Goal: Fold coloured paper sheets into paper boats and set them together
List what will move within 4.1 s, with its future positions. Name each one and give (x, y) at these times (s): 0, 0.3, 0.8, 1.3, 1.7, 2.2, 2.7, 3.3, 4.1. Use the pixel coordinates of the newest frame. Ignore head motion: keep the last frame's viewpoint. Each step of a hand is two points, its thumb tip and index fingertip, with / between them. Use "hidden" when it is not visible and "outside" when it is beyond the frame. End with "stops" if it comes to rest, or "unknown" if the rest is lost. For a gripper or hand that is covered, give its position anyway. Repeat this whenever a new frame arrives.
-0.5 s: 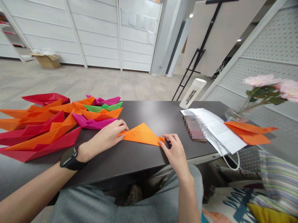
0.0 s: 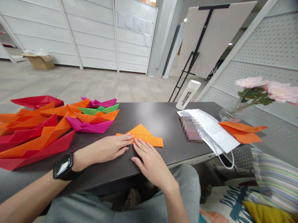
left hand: (128, 149)/(136, 143) (125, 147)/(135, 143) (119, 141)/(113, 145) (126, 139)/(126, 133) (128, 141)/(128, 132) (128, 145)/(128, 138) (127, 140)/(126, 139) (127, 141)/(126, 139) (126, 136)/(126, 140)
right hand: (133, 159)/(131, 143) (157, 154)/(151, 143) (158, 154)/(152, 145) unknown

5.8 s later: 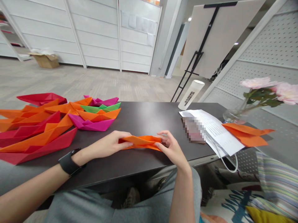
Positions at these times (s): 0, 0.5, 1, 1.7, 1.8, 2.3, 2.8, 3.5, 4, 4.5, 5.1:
orange folded paper sheet: (141, 142) (134, 143) (133, 143) (133, 148) (132, 148) (131, 142) (133, 140) (137, 135) (148, 125) stops
left hand: (135, 143)/(138, 145) (133, 138)/(137, 136) (134, 139)/(137, 136) (133, 142)/(137, 139) (133, 142)/(137, 138) (133, 139)/(136, 136) (130, 148)/(131, 133) (130, 141)/(130, 132) (128, 131)/(125, 126) (129, 129)/(126, 133) (129, 128)/(124, 125)
right hand: (155, 142)/(156, 136) (156, 145)/(153, 145) (156, 141)/(154, 142) (152, 149)/(153, 144) (152, 148)/(155, 149) (154, 147)/(152, 148) (157, 137)/(156, 137) (157, 138)/(157, 141) (164, 133)/(163, 137) (163, 134)/(161, 135) (163, 134)/(160, 136)

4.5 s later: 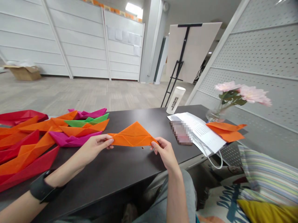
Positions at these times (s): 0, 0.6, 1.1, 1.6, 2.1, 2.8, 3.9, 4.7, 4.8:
orange folded paper sheet: (135, 136) (134, 135) (135, 134) (134, 137) (135, 135) (132, 135) (133, 132) (125, 128) (119, 127)
left hand: (116, 140)/(114, 144) (116, 139)/(111, 137) (115, 138)/(114, 137) (117, 142)/(116, 144) (117, 142)/(117, 143) (116, 144)/(115, 143) (114, 141)/(112, 140) (123, 152)/(119, 157) (121, 144)/(122, 146)
right hand: (151, 141)/(149, 142) (151, 141)/(149, 143) (149, 142)/(148, 142) (148, 142)/(146, 140) (150, 139)/(147, 141) (149, 141)/(145, 142) (155, 137)/(151, 145) (144, 136)/(138, 146) (141, 137)/(136, 146)

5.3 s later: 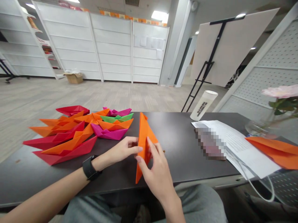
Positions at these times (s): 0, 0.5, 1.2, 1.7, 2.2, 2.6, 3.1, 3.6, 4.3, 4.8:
orange folded paper sheet: (145, 141) (140, 149) (149, 148) (150, 144) (150, 151) (150, 154) (150, 156) (151, 156) (151, 155) (150, 158)
left hand: (146, 150)/(143, 150) (146, 146)/(145, 152) (136, 141)/(129, 147) (137, 144)/(130, 150) (136, 143)/(136, 143) (136, 146)/(147, 145) (137, 157)/(149, 154) (141, 160)/(150, 157) (141, 165)/(149, 160) (142, 150)/(146, 148)
right hand: (141, 155)/(145, 139) (142, 153)/(135, 147) (162, 149)/(161, 139) (157, 153)/(150, 146) (161, 151)/(156, 150) (164, 153)/(155, 143) (164, 163)/(149, 145) (158, 167)/(149, 152) (157, 164)/(153, 155) (161, 154)/(156, 151)

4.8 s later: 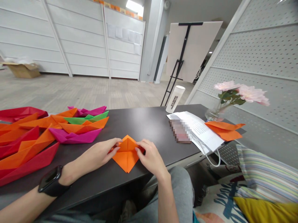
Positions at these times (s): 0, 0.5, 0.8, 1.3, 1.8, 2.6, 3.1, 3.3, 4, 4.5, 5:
orange folded paper sheet: (127, 154) (127, 151) (128, 153) (129, 152) (130, 152) (128, 153) (126, 153) (128, 153) (127, 153) (119, 156) (115, 149)
left hand: (118, 148)/(123, 145) (118, 148)/(124, 144) (119, 151)/(126, 148) (118, 154)/(127, 150) (118, 154)/(127, 150) (116, 152)/(126, 150) (115, 150)/(123, 150) (116, 151)/(122, 150) (108, 154)/(113, 153) (120, 152)/(126, 147) (118, 152)/(126, 151)
right hand: (138, 148)/(133, 146) (139, 146)/(133, 142) (137, 147)/(132, 145) (175, 141)/(172, 134) (188, 146)/(184, 140) (137, 152)/(132, 142) (137, 152)/(131, 145) (137, 150)/(131, 145) (144, 149)/(140, 151) (134, 157)/(130, 160) (130, 158)/(125, 146)

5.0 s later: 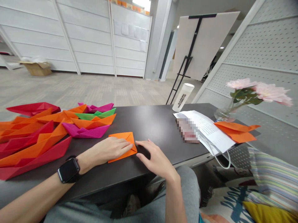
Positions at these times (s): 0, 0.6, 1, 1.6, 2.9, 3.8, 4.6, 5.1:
orange folded paper sheet: (123, 146) (122, 136) (128, 144) (132, 141) (132, 140) (133, 139) (128, 136) (128, 137)
left hand: (126, 148)/(133, 148) (123, 132)/(120, 127) (121, 141)/(124, 136) (122, 141)/(123, 143) (116, 149)/(120, 149) (120, 138)/(118, 138) (125, 137)/(122, 137) (126, 137)/(124, 142)
right hand: (138, 155)/(133, 143) (129, 153)/(128, 132) (143, 152)/(133, 141) (143, 145)/(140, 142) (150, 155)/(145, 149) (141, 144)/(136, 145) (134, 143)/(134, 133) (132, 144)/(134, 147)

